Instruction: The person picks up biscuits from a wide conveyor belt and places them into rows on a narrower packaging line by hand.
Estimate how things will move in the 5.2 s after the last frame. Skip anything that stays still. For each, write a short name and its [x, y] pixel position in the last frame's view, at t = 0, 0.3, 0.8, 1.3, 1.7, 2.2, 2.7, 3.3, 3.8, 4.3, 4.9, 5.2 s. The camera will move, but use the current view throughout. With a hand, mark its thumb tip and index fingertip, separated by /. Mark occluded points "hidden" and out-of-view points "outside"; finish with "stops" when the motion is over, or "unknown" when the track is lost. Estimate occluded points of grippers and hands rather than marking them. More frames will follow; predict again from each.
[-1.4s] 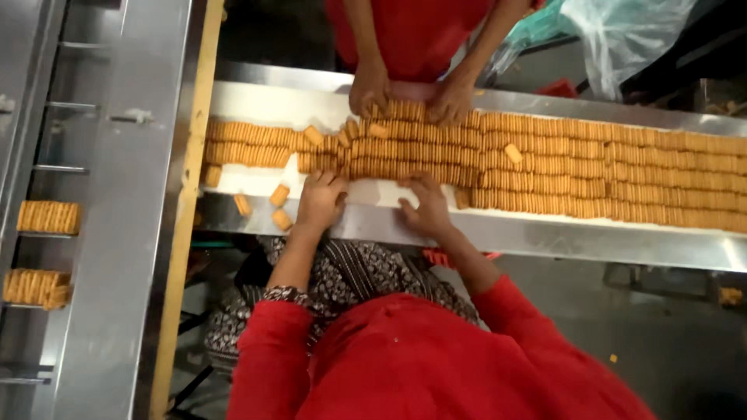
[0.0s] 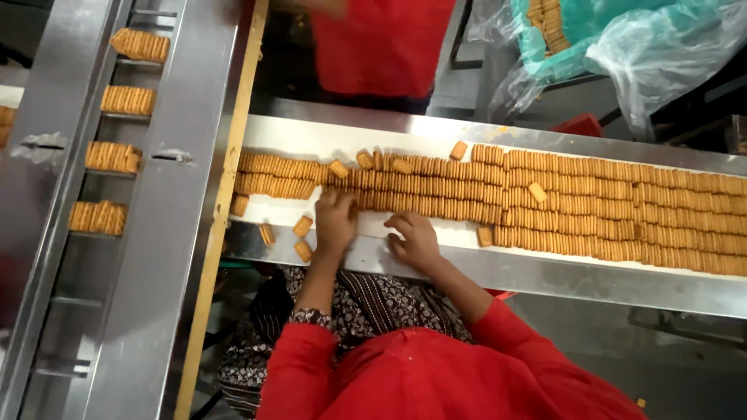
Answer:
stack of golden biscuits: [347, 197] [341, 191] [336, 210] [150, 373] outside [123, 177] [123, 177] [123, 177] [123, 177] [123, 177] hidden hidden
stack of golden biscuits: [394, 202] [388, 196] [372, 206] [313, 236] [61, 378] [138, 116] [138, 116] [138, 116] [138, 116] [138, 116] hidden hidden
stack of golden biscuits: hidden hidden hidden hidden hidden hidden [427, 203] [415, 208] [419, 217] [394, 247] outside outside
stack of golden biscuits: hidden hidden hidden hidden hidden hidden [469, 208] [449, 211] [456, 223] [435, 246] [410, 243] [203, 316]
left hand: [349, 209]/[351, 193] [358, 213]/[347, 184] [353, 213]/[350, 197] [148, 373]/[165, 329] outside/[82, 408] [128, 404]/[94, 386] [418, 219]/[405, 185] [417, 231]/[404, 194] [417, 239]/[413, 204] [414, 257]/[407, 234] outside outside
right hand: [390, 236]/[387, 224] [394, 205]/[382, 184] [356, 203]/[360, 185] [315, 238]/[310, 201] [138, 361]/[67, 375] [269, 284]/[245, 268] [484, 220]/[479, 197] [466, 227]/[467, 200] [465, 236]/[461, 215] [424, 246]/[434, 227] [398, 235]/[406, 215] [239, 313]/[203, 276]

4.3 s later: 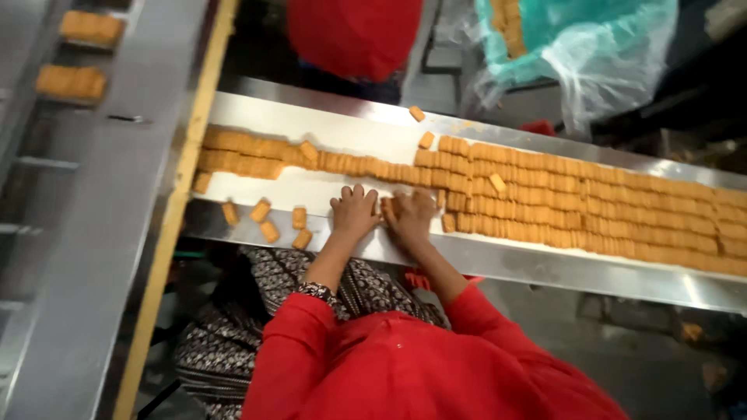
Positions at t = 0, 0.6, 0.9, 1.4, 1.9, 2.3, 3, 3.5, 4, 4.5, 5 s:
stack of golden biscuits: [357, 208] outside outside outside outside stops
stack of golden biscuits: [397, 209] [373, 199] [169, 238] [19, 340] outside stops
bunch of loose golden biscuits: hidden hidden hidden hidden [248, 223] [290, 219] [298, 223] [229, 267] [294, 244] [334, 231] [332, 210]
left hand: [377, 221]/[371, 199] [59, 377]/[40, 352] outside [4, 409]/outside outside [252, 208]/[237, 192] [273, 203]/[263, 185] [221, 272]/[211, 257] [296, 246]/[285, 232] [285, 221]/[278, 207] [243, 210]/[232, 192]
right hand: [387, 210]/[397, 192] [361, 195]/[369, 177] [198, 253]/[161, 212] [58, 345]/outside [275, 223]/[265, 205] [299, 207]/[305, 182] [296, 234]/[299, 227] [268, 261]/[254, 240] [301, 234]/[293, 227] [329, 237]/[333, 211] [345, 240]/[352, 211]

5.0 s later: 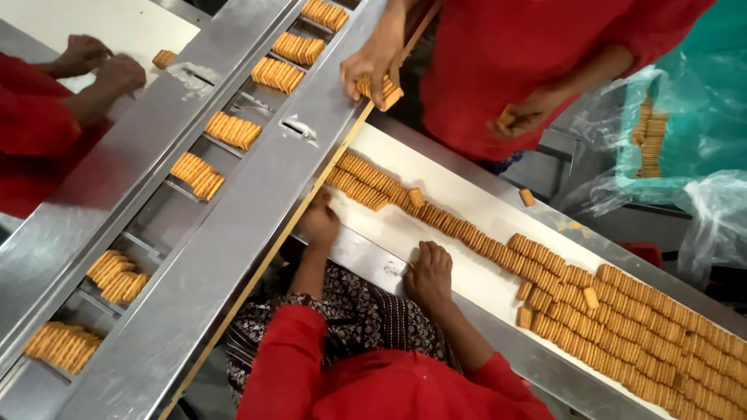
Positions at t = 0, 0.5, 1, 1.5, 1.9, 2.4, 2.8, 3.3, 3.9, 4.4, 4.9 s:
bunch of loose golden biscuits: [407, 235] [410, 215] [377, 210] [368, 224] [327, 239] [230, 230] [155, 206] [152, 195] stops
stack of golden biscuits: hidden hidden hidden hidden hidden hidden hidden [336, 163] [336, 163] [352, 183] [388, 217]
stack of golden biscuits: hidden hidden hidden hidden hidden hidden hidden [361, 176] [361, 176] [378, 194] [417, 231]
left hand: [328, 207]/[324, 189] [359, 208]/[356, 197] [374, 208]/[373, 205] [348, 219]/[351, 210] [326, 228]/[323, 206] [244, 230]/[204, 199] [135, 282]/[109, 275] [212, 264]/[210, 259] [341, 182]/[323, 164] [342, 173]/[325, 156] [397, 235]/[389, 202]
right hand: [408, 266]/[424, 242] [406, 216]/[413, 202] [389, 204]/[380, 199] [370, 221]/[362, 206] [335, 263]/[336, 212] [259, 239]/[243, 184] [203, 213]/[135, 189] [320, 228]/[317, 200] [369, 217]/[382, 193] [366, 212]/[372, 188] [404, 244]/[421, 219]

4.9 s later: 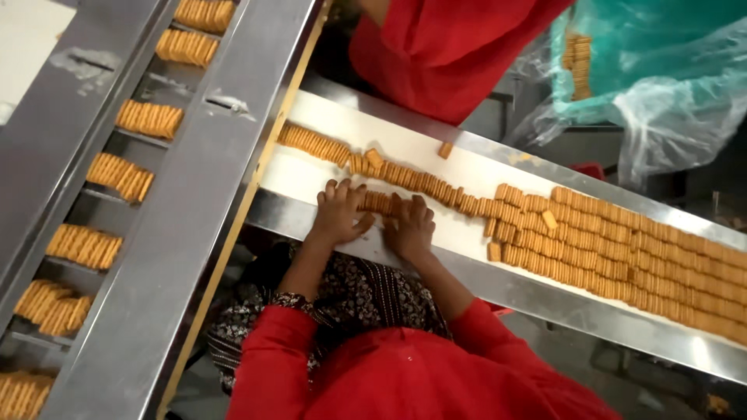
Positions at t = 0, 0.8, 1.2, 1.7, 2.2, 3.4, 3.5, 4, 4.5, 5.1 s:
stack of golden biscuits: [362, 201] [293, 334] [75, 411] [111, 361] [76, 310] [76, 310] [76, 310] hidden hidden hidden
stack of golden biscuits: [394, 208] [403, 203] [302, 232] [139, 281] [106, 242] [106, 242] [106, 242] hidden hidden hidden
bunch of loose golden biscuits: hidden hidden hidden hidden hidden [415, 248] [425, 255] [450, 227] [455, 219] [440, 254]
left hand: [375, 218]/[360, 186] [274, 352]/[288, 334] outside [77, 413]/[52, 378] outside [386, 245]/[384, 232] [395, 249]/[392, 236] [398, 232]/[400, 212] [398, 237]/[411, 208] [399, 255]/[415, 226]
right hand: [384, 225]/[396, 196] [389, 225]/[394, 210] [362, 186]/[368, 180] [108, 335]/[24, 343] [274, 240]/[245, 221] [412, 243]/[406, 233] [410, 239]/[402, 232] [405, 232]/[403, 221] [472, 227]/[483, 208] [467, 204]/[470, 192]

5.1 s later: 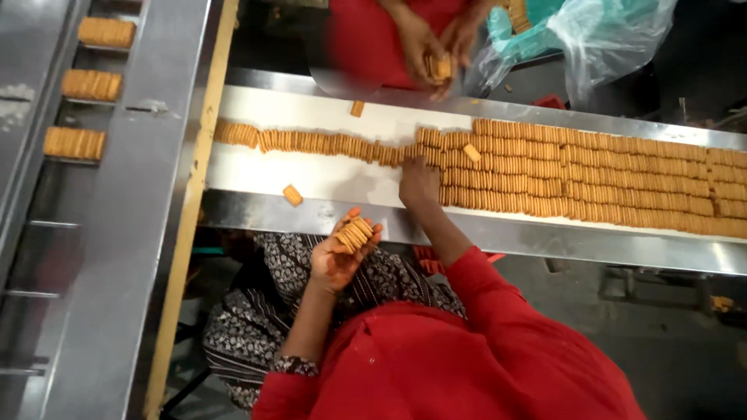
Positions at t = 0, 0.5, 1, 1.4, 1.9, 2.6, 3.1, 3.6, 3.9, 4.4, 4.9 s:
bunch of loose golden biscuits: [354, 236] [398, 247] [399, 254] [409, 259] [308, 344] outside outside outside outside outside hidden
left hand: [345, 244]/[356, 211] [341, 244]/[352, 215] [330, 242]/[341, 218] [319, 250]/[322, 217] [274, 308]/[236, 268] [78, 350]/[8, 334] [110, 284]/[38, 266] [280, 351]/[285, 326] [281, 356]/[280, 319] [283, 344]/[284, 302] [269, 321]/[270, 284]
right hand: [407, 179]/[408, 167] [374, 196]/[375, 180] [343, 239]/[334, 211] [334, 261]/[337, 210] [345, 264]/[339, 233] [361, 265]/[351, 252] [361, 267]/[353, 260] [365, 270]/[366, 243] [365, 253]/[365, 228] [369, 255]/[360, 233] [379, 247]/[376, 224]

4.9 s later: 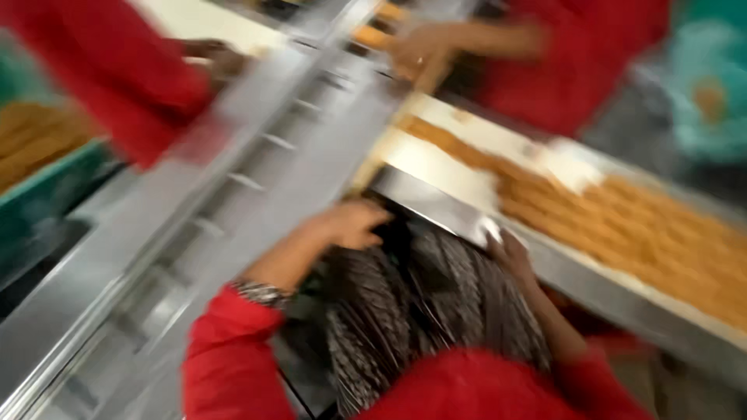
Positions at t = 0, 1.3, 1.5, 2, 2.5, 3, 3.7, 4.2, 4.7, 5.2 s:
stack of golden biscuits: hidden [495, 206] [476, 208] [360, 239] [199, 285] [362, 56] stops
stack of golden biscuits: hidden [536, 204] [506, 208] [471, 215] [206, 244] [378, 30] stops
stack of golden biscuits: hidden [492, 169] [492, 169] [492, 169] [492, 169] [492, 169] [486, 169] [462, 175] [429, 190] [415, 209]
stack of golden biscuits: hidden [533, 180] [533, 180] [533, 180] [533, 180] [533, 180] [520, 177] [493, 184] [453, 185] [442, 186]
left hand: [379, 245]/[392, 218] [489, 233]/[487, 200] [482, 230]/[482, 207] [359, 248]/[368, 228] [231, 285]/[232, 265] [357, 272]/[363, 254] [468, 195]/[477, 187] [449, 192]/[459, 175] [441, 202]/[432, 176] [424, 222]/[426, 211]
right hand: [484, 247]/[490, 228] [511, 233]/[512, 217] [485, 223]/[497, 212] [470, 215]/[480, 193] [262, 243]/[212, 218] [444, 206]/[447, 181] [510, 211]/[514, 191] [500, 212]/[492, 190] [437, 194]/[444, 178] [430, 197]/[442, 175]

